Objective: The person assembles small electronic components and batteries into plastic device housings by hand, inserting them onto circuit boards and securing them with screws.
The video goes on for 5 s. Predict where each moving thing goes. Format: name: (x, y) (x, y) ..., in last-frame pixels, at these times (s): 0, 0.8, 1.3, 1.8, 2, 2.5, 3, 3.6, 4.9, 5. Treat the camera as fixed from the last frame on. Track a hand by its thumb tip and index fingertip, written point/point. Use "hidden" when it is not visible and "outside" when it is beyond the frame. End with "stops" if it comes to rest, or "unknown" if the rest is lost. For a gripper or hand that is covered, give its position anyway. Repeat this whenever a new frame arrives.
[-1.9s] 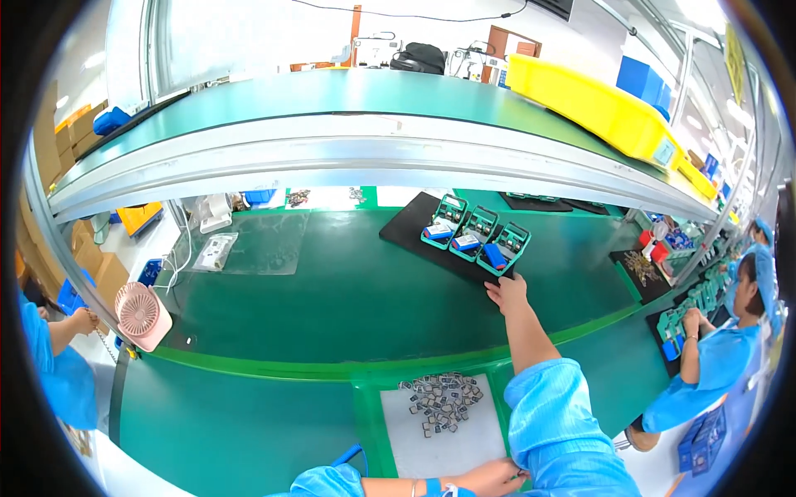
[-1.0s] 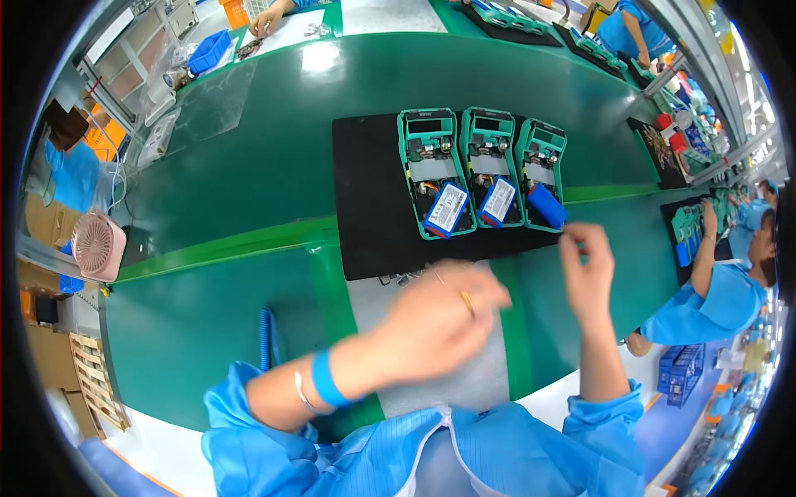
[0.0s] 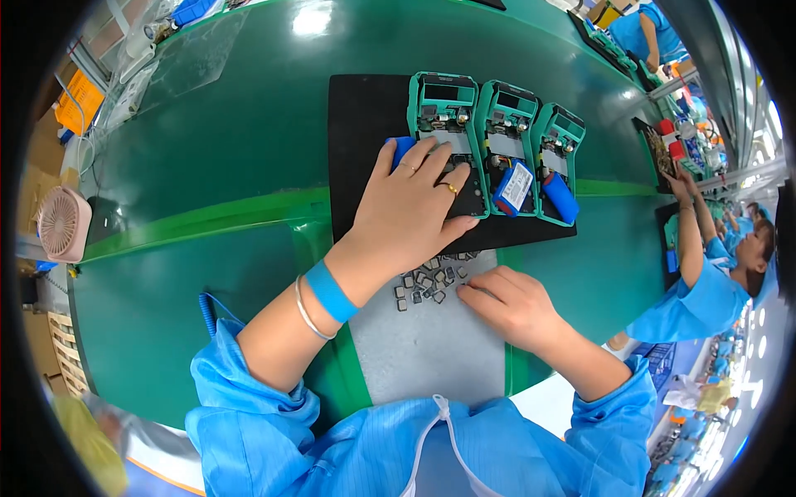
green device housing: (446, 143) (429, 147) (417, 142) (416, 142) (414, 143) (396, 143) (387, 137) stops
green device housing: (509, 148) (509, 148) (509, 148) (509, 148) (509, 148) (509, 148) (506, 142) (499, 143) (480, 142) (470, 139)
blue battery pack: (400, 153) (382, 160) (374, 159) (374, 159) (371, 159) (357, 171) (341, 184) stops
blue battery pack: (514, 188) (514, 188) (514, 188) (514, 188) (514, 188) (514, 188) (518, 194) (466, 138) (446, 145) (437, 143)
left hand: (465, 214)/(462, 167) (442, 227)/(444, 183) (425, 228)/(437, 185) (429, 231)/(439, 189) (429, 231)/(437, 190) (394, 229)/(409, 184) (515, 218)/(532, 177) (499, 219)/(512, 172) (479, 216)/(494, 174) (473, 215)/(487, 172)
right hand: (480, 307)/(467, 292) (494, 298)/(484, 284) (453, 169)/(454, 169) (454, 152)/(449, 145) (451, 145)/(447, 138) (474, 242)/(474, 234) (462, 312)/(464, 305) (535, 216)/(536, 214) (504, 148)/(509, 141) (499, 194)/(506, 186)

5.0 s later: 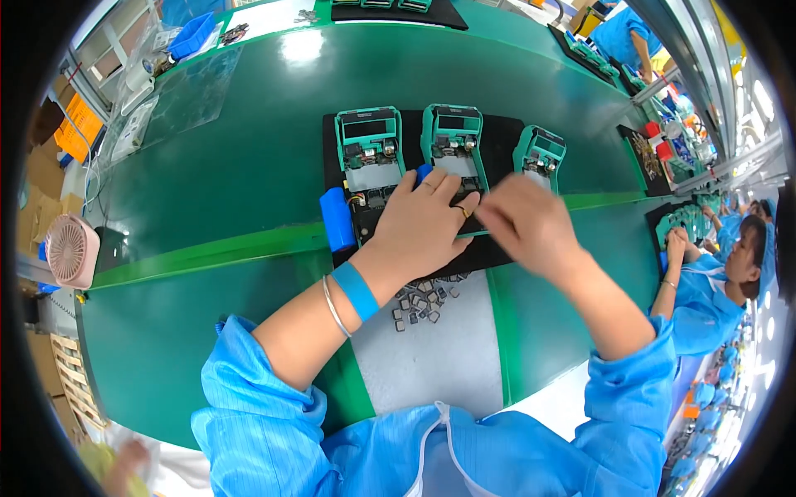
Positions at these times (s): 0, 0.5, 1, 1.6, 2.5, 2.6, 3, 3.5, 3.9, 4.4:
black foam tray: (420, 193) (420, 193) (420, 193) (420, 193) (420, 193) (420, 193) (420, 193) (459, 197) (454, 191) (448, 194)
green device housing: (372, 174) (372, 174) (372, 174) (372, 174) (372, 174) (372, 174) (372, 174) (377, 183) (377, 169) (408, 182)
green device housing: (456, 168) (461, 166) (454, 162) (454, 162) (454, 162) (454, 162) (454, 162) (452, 171) (455, 163) (484, 183)
green device housing: (539, 168) (539, 168) (536, 176) (539, 181) (537, 180) (538, 180) (527, 178) (514, 163) (518, 161) (537, 172)
blue battery pack: (337, 220) (337, 220) (337, 220) (337, 220) (337, 220) (337, 220) (337, 220) (343, 224) (336, 205) (370, 218)
blue battery pack: (425, 175) (427, 183) (430, 191) (430, 191) (430, 191) (430, 191) (430, 191) (426, 198) (423, 183) (457, 208)
blue battery pack: (546, 211) (546, 211) (552, 225) (530, 193) (518, 206) (517, 207) (512, 213) (489, 192) (491, 184) (524, 213)
left hand: (463, 238)/(475, 197) (474, 234)/(484, 189) (551, 240)/(553, 210) (530, 230)/(539, 203) (536, 235)/(522, 186) (536, 235)/(522, 185) (527, 224)/(516, 172) (339, 250)/(320, 206) (341, 187)/(327, 173) (365, 241)/(379, 206)
right hand: (486, 219)/(492, 211) (467, 304)/(464, 297) (467, 315)/(463, 304) (566, 219)/(563, 215) (547, 186)/(550, 183) (550, 184)/(552, 179) (540, 173)/(547, 160) (547, 178)/(549, 175) (555, 227)/(559, 213) (557, 277)/(580, 261)

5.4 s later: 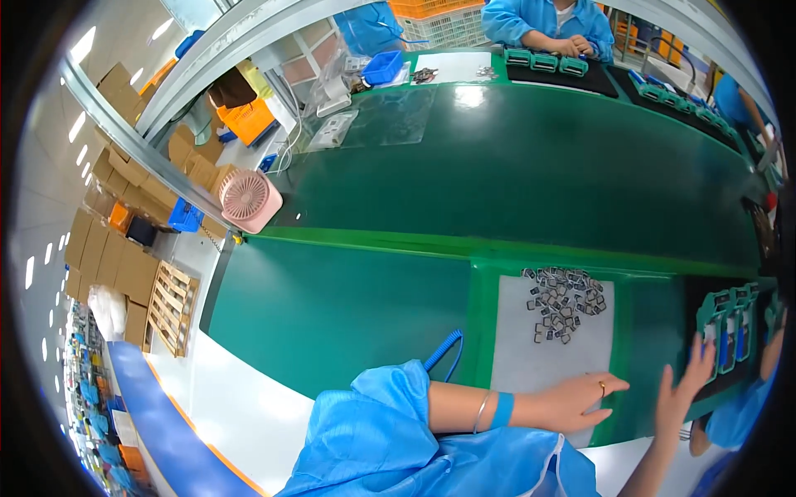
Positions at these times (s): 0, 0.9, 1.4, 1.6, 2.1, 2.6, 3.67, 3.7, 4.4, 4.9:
black foam tray: (560, 75) (560, 75) (560, 75) (560, 75) (560, 75) (560, 75) (560, 75) (560, 75) (560, 75) (554, 144)
green device housing: hidden (583, 64) (583, 64) (583, 64) (583, 64) (583, 64) (583, 64) (583, 64) (583, 64) (570, 106)
green device housing: hidden (559, 59) (559, 59) (559, 59) (559, 59) (559, 59) (559, 59) (559, 59) (559, 59) (599, 129)
green device housing: hidden (538, 52) (538, 52) (538, 52) (538, 52) (538, 52) (538, 52) (538, 52) (538, 52) (623, 155)
blue battery pack: hidden hidden hidden hidden hidden hidden (637, 118) (637, 118) (637, 118) (563, 116)
blue battery pack: hidden hidden hidden hidden hidden hidden (629, 162) (629, 162) (629, 162) (609, 168)
left hand: (602, 412)/(623, 380) (588, 426)/(595, 418) (588, 427)/(572, 418) (588, 428)/(569, 420) (593, 426)/(583, 420) (590, 426)/(582, 425) (571, 414)/(569, 413) (571, 414)/(568, 413) (597, 425)/(594, 420) (601, 428)/(599, 424)
right hand: (671, 369)/(696, 334) (570, 331)/(566, 322) (564, 334)/(561, 324) (562, 337)/(558, 327) (564, 339)/(558, 329) (561, 341)/(556, 330) (544, 327)/(537, 316) (544, 327)/(537, 317) (633, 217)/(630, 213) (614, 181)/(616, 181)

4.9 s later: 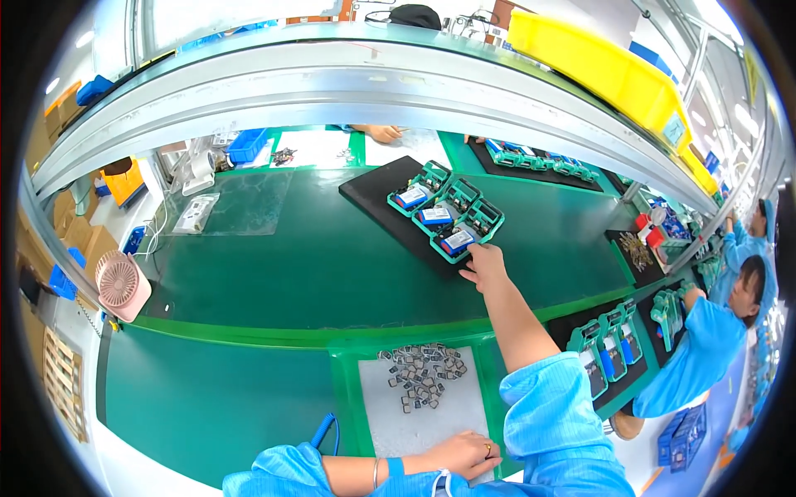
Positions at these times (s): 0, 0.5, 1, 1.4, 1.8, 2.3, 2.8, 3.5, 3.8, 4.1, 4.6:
black foam tray: (410, 211) (412, 208) (388, 233) (424, 295) (418, 304) (425, 299) stops
green device housing: (419, 188) (415, 184) (399, 209) (422, 271) (415, 280) (375, 291) stops
green device housing: (446, 207) (436, 203) (430, 226) (464, 273) (454, 281) (416, 283) stops
green device housing: (469, 231) (450, 226) (460, 245) (502, 283) (491, 290) (457, 291) stops
blue battery pack: (412, 196) (402, 189) (389, 222) (426, 291) (423, 304) (385, 316) (366, 298) (345, 311) stops
blue battery pack: (435, 215) (417, 208) (418, 237) (465, 291) (460, 302) (424, 315) stops
blue battery pack: (458, 241) (429, 229) (447, 258) (506, 301) (494, 313) (463, 324) stops
left hand: (498, 462)/(495, 458) (487, 459)/(489, 453) (496, 458)/(492, 455) (473, 441)/(473, 435) (376, 317)/(355, 283) (394, 323)/(382, 280) (377, 300)/(381, 279) (403, 341)/(402, 317) (402, 338)/(405, 324) stops
right hand: (466, 247)/(469, 245) (441, 246)/(455, 240) (459, 274)/(469, 245) (519, 301)/(508, 282) (492, 284)/(506, 267) (462, 353)/(463, 343) (447, 394)/(441, 387) (446, 384)/(448, 381) (407, 294)/(405, 292) (400, 282)/(402, 281) (403, 280)/(399, 278)

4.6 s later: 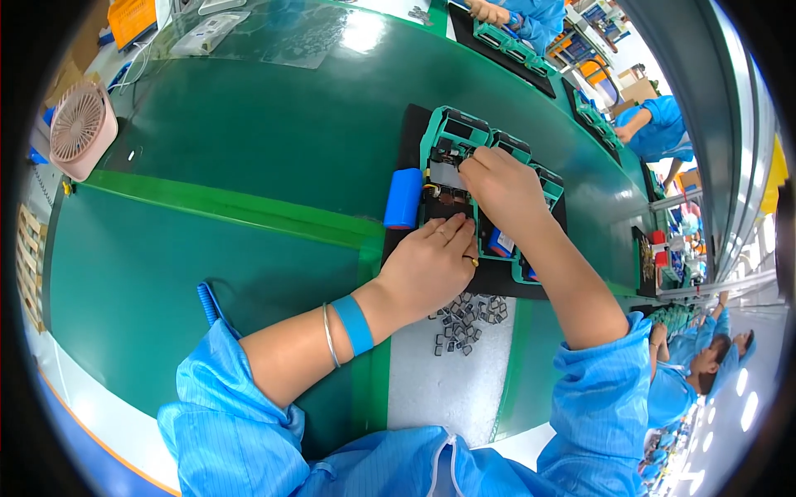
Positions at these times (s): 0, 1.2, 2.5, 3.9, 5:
green device housing: (450, 176) (452, 176) (467, 178) stops
green device housing: (504, 193) (504, 193) (486, 186) (512, 208) (506, 204)
green device housing: (542, 217) (542, 217) (517, 218) (564, 226) (564, 226)
blue battery pack: (502, 241) hidden (501, 221) (492, 226) (486, 207)
blue battery pack: (531, 271) (531, 271) (521, 250) (569, 269) (569, 269)
left hand: (456, 259)/(461, 244) (455, 259)/(465, 242) (492, 256)/(509, 207) (497, 249)/(501, 175) (486, 266)/(503, 224)
right hand: (474, 183)/(472, 178) (468, 198)/(462, 179) (527, 211)/(537, 194) (472, 341)/(473, 329) (530, 252)/(534, 249)

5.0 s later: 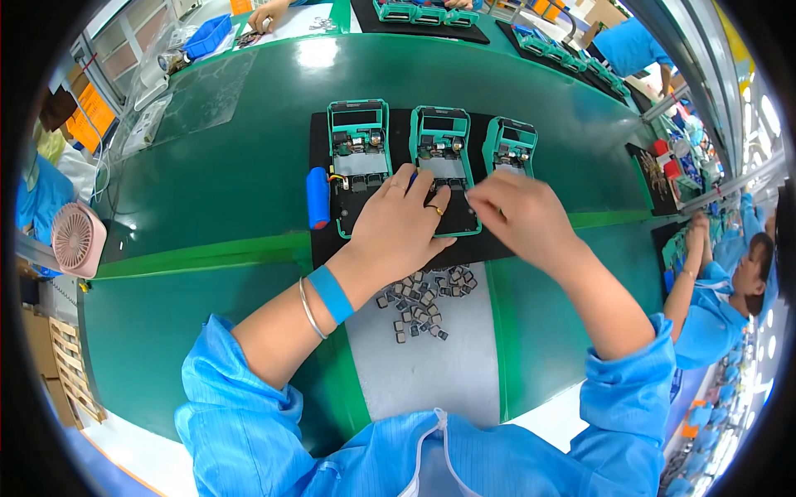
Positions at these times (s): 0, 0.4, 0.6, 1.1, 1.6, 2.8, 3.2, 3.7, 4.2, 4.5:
green device housing: (509, 162) (509, 162) (509, 162) (509, 162) (509, 162) (517, 175) stops
blue battery pack: (414, 180) (415, 181) (415, 181) (416, 181) (402, 179) (405, 200) stops
blue battery pack: (518, 216) (518, 216) (518, 216) (518, 216) (518, 216) hidden hidden hidden hidden (474, 182)
left hand: (443, 238)/(446, 190) (448, 240)/(448, 191) (451, 239)/(448, 191) (451, 235)/(448, 188) (435, 233)/(432, 186) (502, 240)/(511, 195) stops
right hand: (479, 210)/(481, 206) (465, 172)/(467, 171) (467, 175)/(467, 169) (470, 160)/(465, 150) (480, 300)/(471, 286) (521, 179)/(523, 176) (525, 189)/(526, 184) (526, 189)/(528, 184) (530, 185)/(527, 179) (529, 181)/(526, 175)

